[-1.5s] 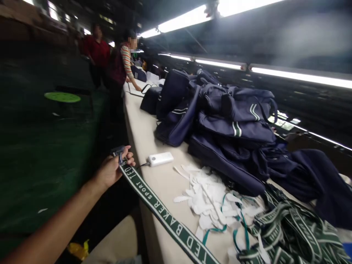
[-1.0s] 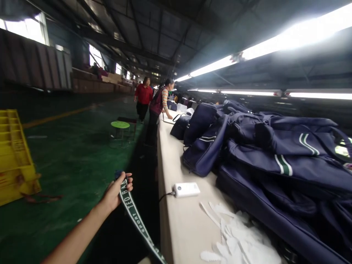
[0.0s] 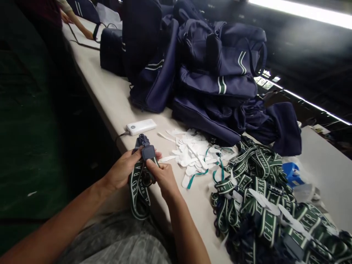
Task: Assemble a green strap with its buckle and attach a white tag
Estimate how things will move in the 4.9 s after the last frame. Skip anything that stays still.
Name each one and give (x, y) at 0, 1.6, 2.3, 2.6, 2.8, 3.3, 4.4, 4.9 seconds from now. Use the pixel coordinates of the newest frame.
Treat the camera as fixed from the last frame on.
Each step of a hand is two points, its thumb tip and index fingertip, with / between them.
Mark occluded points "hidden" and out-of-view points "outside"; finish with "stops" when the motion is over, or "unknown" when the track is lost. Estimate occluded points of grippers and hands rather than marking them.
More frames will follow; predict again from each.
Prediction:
green lettered strap with buckle: (141, 183) (117, 145) (108, 151) (102, 139) (125, 147) (153, 172) (153, 182) (153, 182)
left hand: (148, 147)/(155, 150) (80, 104)/(86, 103) unknown
right hand: (148, 159)/(153, 178) (157, 167)/(155, 165) (185, 143)/(185, 135) (178, 151)/(176, 147) (174, 158)/(175, 154) (178, 182)/(180, 185) (183, 183)/(180, 179) (176, 193)/(167, 186)

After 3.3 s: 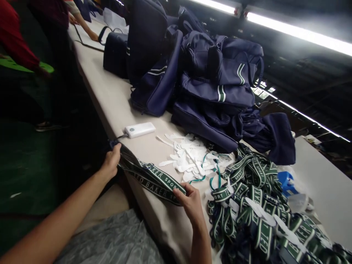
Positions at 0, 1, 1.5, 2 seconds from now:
green lettered strap with buckle: (150, 177) (149, 188) (149, 189) (150, 192)
left hand: (122, 144)/(123, 150) (122, 170)/(123, 166) (126, 157)/(124, 156) (126, 173)/(127, 167)
right hand: (175, 189)/(176, 192) (180, 191)/(177, 186) (173, 201)/(164, 193) (176, 201)/(169, 196)

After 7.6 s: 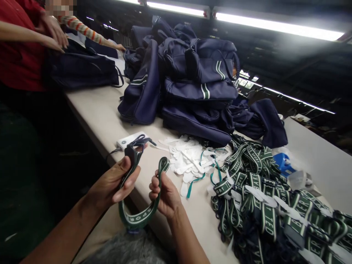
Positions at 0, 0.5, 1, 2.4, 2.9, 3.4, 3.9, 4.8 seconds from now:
green lettered strap with buckle: (140, 216) (154, 200) (157, 197) (152, 188) (156, 190) (160, 191) (164, 192) (119, 200)
left hand: (133, 159)/(144, 153) (153, 173)/(152, 189) (157, 187)/(150, 175) (149, 173)/(145, 179) unknown
right hand: (164, 172)/(156, 174) (177, 170)/(155, 184) (165, 174)/(162, 182) (148, 188)/(151, 189) unknown

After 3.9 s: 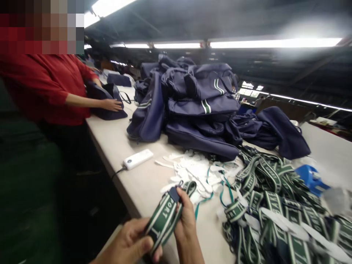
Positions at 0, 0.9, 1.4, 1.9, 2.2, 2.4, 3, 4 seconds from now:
green lettered strap with buckle: (165, 216) (114, 225) (114, 195) (116, 180) (112, 181) (130, 183) (146, 205) (152, 190)
right hand: (177, 187)/(177, 196) (137, 208)/(150, 173) (161, 187)/(143, 188) (155, 188)/(147, 193) (150, 191)/(143, 200) (151, 192)/(144, 182) (156, 193)/(152, 185) (147, 204)/(151, 187)

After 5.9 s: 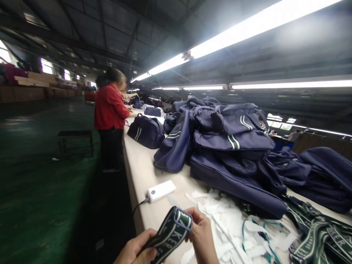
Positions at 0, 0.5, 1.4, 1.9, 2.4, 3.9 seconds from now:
green lettered strap with buckle: (168, 257) outside outside outside (186, 262) outside
white tag strip: (184, 218) (173, 254) (181, 243) outside outside outside
right hand: (180, 212)/(182, 222) outside outside outside (198, 262)/outside outside

